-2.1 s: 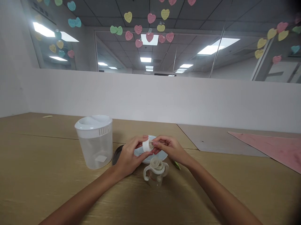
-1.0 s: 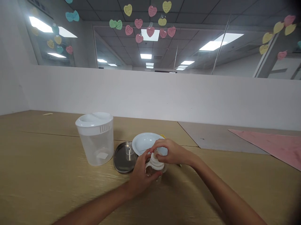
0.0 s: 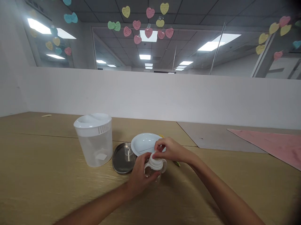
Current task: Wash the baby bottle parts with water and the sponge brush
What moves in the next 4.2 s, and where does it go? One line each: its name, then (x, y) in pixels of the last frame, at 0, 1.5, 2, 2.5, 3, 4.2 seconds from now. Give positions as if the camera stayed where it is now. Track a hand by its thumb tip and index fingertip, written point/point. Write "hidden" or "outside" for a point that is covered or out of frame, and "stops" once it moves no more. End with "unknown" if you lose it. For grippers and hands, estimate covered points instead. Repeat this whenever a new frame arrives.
clear dome bottle cap: (128, 151) (128, 151) (129, 149) (126, 140) (153, 143) (159, 154)
left hand: (157, 172)/(151, 155) (157, 172)/(152, 154) (136, 147)/(136, 137) (128, 138)/(125, 132) (153, 150)/(146, 134) (159, 174)/(153, 152)
right hand: (154, 157)/(158, 155) (155, 161)/(153, 153) (153, 162)/(154, 155) (154, 155)/(155, 152) (154, 152)/(149, 135) (162, 166)/(154, 151)

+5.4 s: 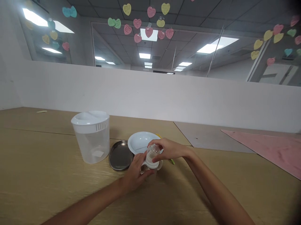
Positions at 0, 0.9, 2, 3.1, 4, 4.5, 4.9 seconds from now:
white screw collar ring: (152, 159) (152, 158) (150, 158) (158, 127) (153, 135) (152, 137) (152, 137)
clear silicone nipple: (153, 154) (153, 154) (150, 152) (164, 125) (158, 133) (157, 135) (156, 135)
straw with weighted ball: hidden hidden hidden (149, 136) (149, 143) stops
clear dome bottle cap: (153, 153) hidden (144, 142) stops
right hand: (154, 163)/(149, 151) (150, 143)/(151, 144) (151, 155)/(150, 153) (165, 125)/(165, 121) (157, 131)/(159, 131) (156, 134)/(157, 132) (155, 134)/(156, 133)

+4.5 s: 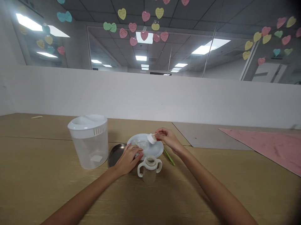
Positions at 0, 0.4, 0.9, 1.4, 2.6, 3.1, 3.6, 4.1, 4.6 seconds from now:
white screw collar ring: (151, 139) (151, 139) (144, 146) (146, 149) (142, 151) stops
clear silicone nipple: (156, 136) (155, 137) (148, 144) (149, 146) hidden hidden hidden hidden hidden
translucent pitcher with white lid: (90, 142) (90, 142) (90, 142) (90, 142) (90, 142) (90, 142) (95, 141) (101, 139) (108, 137)
left hand: (142, 154)/(144, 152) (140, 151)/(143, 151) (149, 150)/(148, 139) (149, 154)/(151, 142) (130, 134)/(131, 129) unknown
right hand: (155, 135)/(156, 134) (154, 135)/(155, 134) (147, 148)/(147, 141) (148, 145)/(147, 145) (157, 138)/(157, 141) (173, 142)/(174, 147) (171, 143)/(173, 148) stops

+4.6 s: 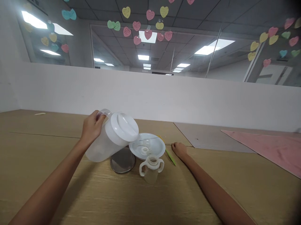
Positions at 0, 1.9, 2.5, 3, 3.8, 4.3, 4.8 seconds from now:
straw with weighted ball: hidden hidden hidden (143, 142) (141, 135) stops
translucent pitcher with white lid: (111, 136) (95, 138) stops
yellow sponge brush with green handle: (168, 153) (168, 153) (168, 153) (172, 152) (182, 129) (164, 138) (162, 139)
left hand: (104, 115)/(102, 121) (81, 104)/(94, 103) (145, 149)/(142, 146) (143, 141)/(144, 143) (142, 133)/(141, 130) (144, 136)/(145, 135) (143, 134)/(144, 140)
right hand: (173, 144)/(174, 148) (171, 142)/(173, 148) (172, 144)/(174, 148) (164, 151)/(169, 154) (181, 137)/(181, 135) (168, 144)/(164, 137) (167, 146)/(163, 139)

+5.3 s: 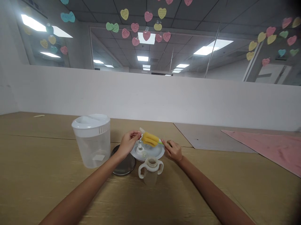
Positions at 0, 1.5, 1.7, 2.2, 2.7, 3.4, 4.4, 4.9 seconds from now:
straw with weighted ball: (141, 137) (125, 144) (116, 156) stops
clear dome bottle cap: (146, 144) (146, 144) (146, 144) (146, 144) (147, 136) (144, 135) (119, 146) (123, 149)
yellow sponge brush with green handle: (158, 142) (160, 134) (160, 135) (162, 134) (163, 136) (158, 139) (158, 126) (157, 126)
left hand: (142, 134)/(142, 134) (125, 139)/(127, 139) (122, 147)/(122, 147) (136, 142)/(137, 140) (148, 141)/(148, 133) (144, 127)/(149, 127) (120, 142)/(126, 133) (126, 144)/(131, 131)
right hand: (165, 145)/(160, 140) (169, 143)/(163, 136) (169, 143)/(163, 137) (167, 143)/(165, 139) (168, 143)/(166, 145) (165, 141)/(163, 142) (165, 132)/(167, 138) (164, 131)/(167, 140)

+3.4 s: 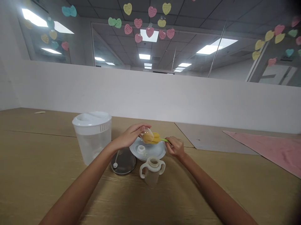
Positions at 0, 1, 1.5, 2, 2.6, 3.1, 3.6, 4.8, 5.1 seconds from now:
clear silicone nipple: (145, 153) (145, 153) (145, 153) (145, 153) (143, 139) (141, 127) (139, 124) (133, 117) (135, 121)
clear dome bottle cap: (147, 134) (120, 145) (125, 148) (125, 149) stops
yellow sponge brush with green handle: (159, 139) (160, 126) (159, 126) (159, 126) (158, 127) (159, 125) (156, 128) (159, 124) (156, 127)
left hand: (146, 125)/(151, 126) (121, 141)/(127, 131) (127, 142)/(132, 129) unknown
right hand: (167, 141)/(165, 141) (167, 131)/(169, 138) (166, 131)/(169, 139) (166, 131)/(169, 139) (165, 132)/(169, 140) (163, 131)/(168, 141) (160, 133)/(165, 142) (162, 131)/(167, 139) (162, 131)/(166, 139)

